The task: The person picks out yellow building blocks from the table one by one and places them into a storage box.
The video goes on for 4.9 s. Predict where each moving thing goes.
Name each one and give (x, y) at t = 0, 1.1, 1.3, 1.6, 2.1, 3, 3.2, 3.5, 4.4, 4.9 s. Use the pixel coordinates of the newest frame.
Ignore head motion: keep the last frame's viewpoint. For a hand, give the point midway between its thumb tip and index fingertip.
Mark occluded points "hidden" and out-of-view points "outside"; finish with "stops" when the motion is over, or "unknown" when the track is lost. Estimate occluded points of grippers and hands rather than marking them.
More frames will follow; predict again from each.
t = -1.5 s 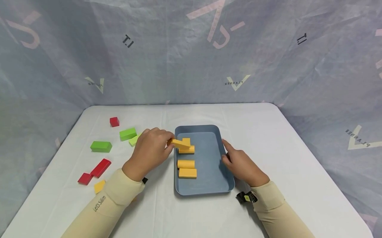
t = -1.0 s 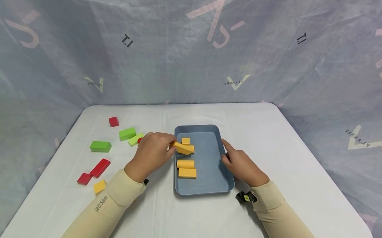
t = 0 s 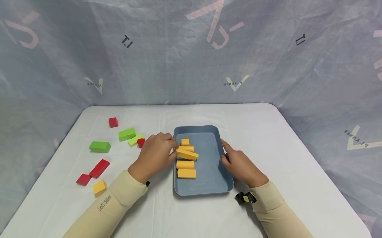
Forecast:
left hand: (177, 151) (178, 156) (178, 156) (178, 157) (178, 159) (179, 155) (175, 155) (165, 157) (142, 164) (142, 174)

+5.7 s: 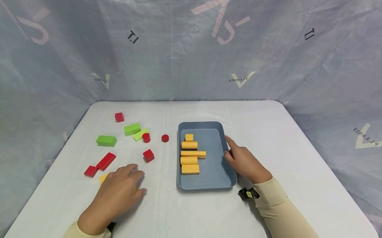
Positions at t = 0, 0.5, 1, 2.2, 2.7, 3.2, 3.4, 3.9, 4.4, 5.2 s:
yellow cube block: hidden hidden hidden (142, 188) (149, 185) (158, 180) (163, 178) (170, 175) (177, 173) (183, 171)
left hand: (143, 185) (141, 191) (139, 192) (144, 189) (152, 188) (159, 180) (164, 179) (169, 176) (178, 173) (184, 171)

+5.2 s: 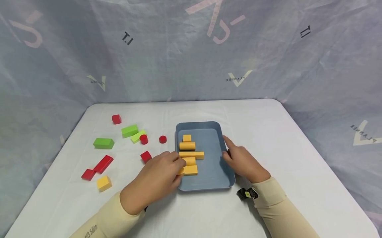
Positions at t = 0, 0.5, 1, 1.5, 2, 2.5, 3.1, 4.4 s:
yellow cube block: (180, 172) (188, 173) (189, 178) (188, 181) (188, 181) (186, 180) stops
left hand: (181, 172) (186, 174) (190, 177) (187, 180) (184, 180) (183, 177) (174, 176) (138, 183)

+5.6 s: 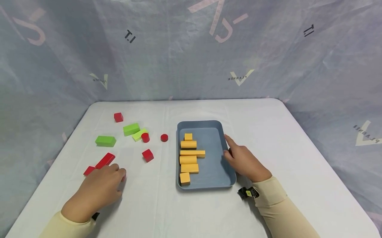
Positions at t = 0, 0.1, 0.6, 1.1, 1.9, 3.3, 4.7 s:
yellow cube block: hidden hidden hidden (106, 181) (115, 175) (141, 161) (160, 158)
left hand: (121, 189) (120, 188) (110, 184) (105, 183) (114, 175) (139, 164) (161, 161)

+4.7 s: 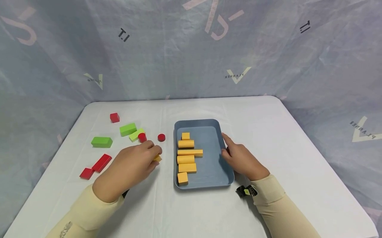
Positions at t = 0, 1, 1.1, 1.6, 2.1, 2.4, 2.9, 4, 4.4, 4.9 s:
yellow cube block: (156, 159) (172, 157) (174, 158) (183, 158) (191, 158) (196, 159) (203, 160) (211, 164) (211, 168) (213, 172)
left hand: (158, 162) (173, 160) (174, 159) (183, 161) (191, 160) (197, 160) (205, 161) (210, 164) (211, 167) (212, 168)

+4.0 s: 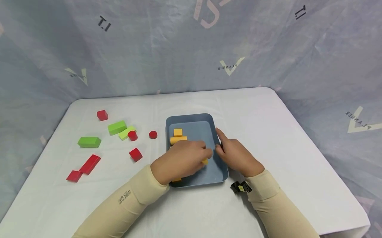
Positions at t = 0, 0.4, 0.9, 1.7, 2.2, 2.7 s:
yellow cube block: (204, 162) (204, 166) (206, 170) (207, 170) (204, 167) (204, 167)
left hand: (203, 162) (204, 165) (205, 166) (206, 166) (199, 157) (178, 144)

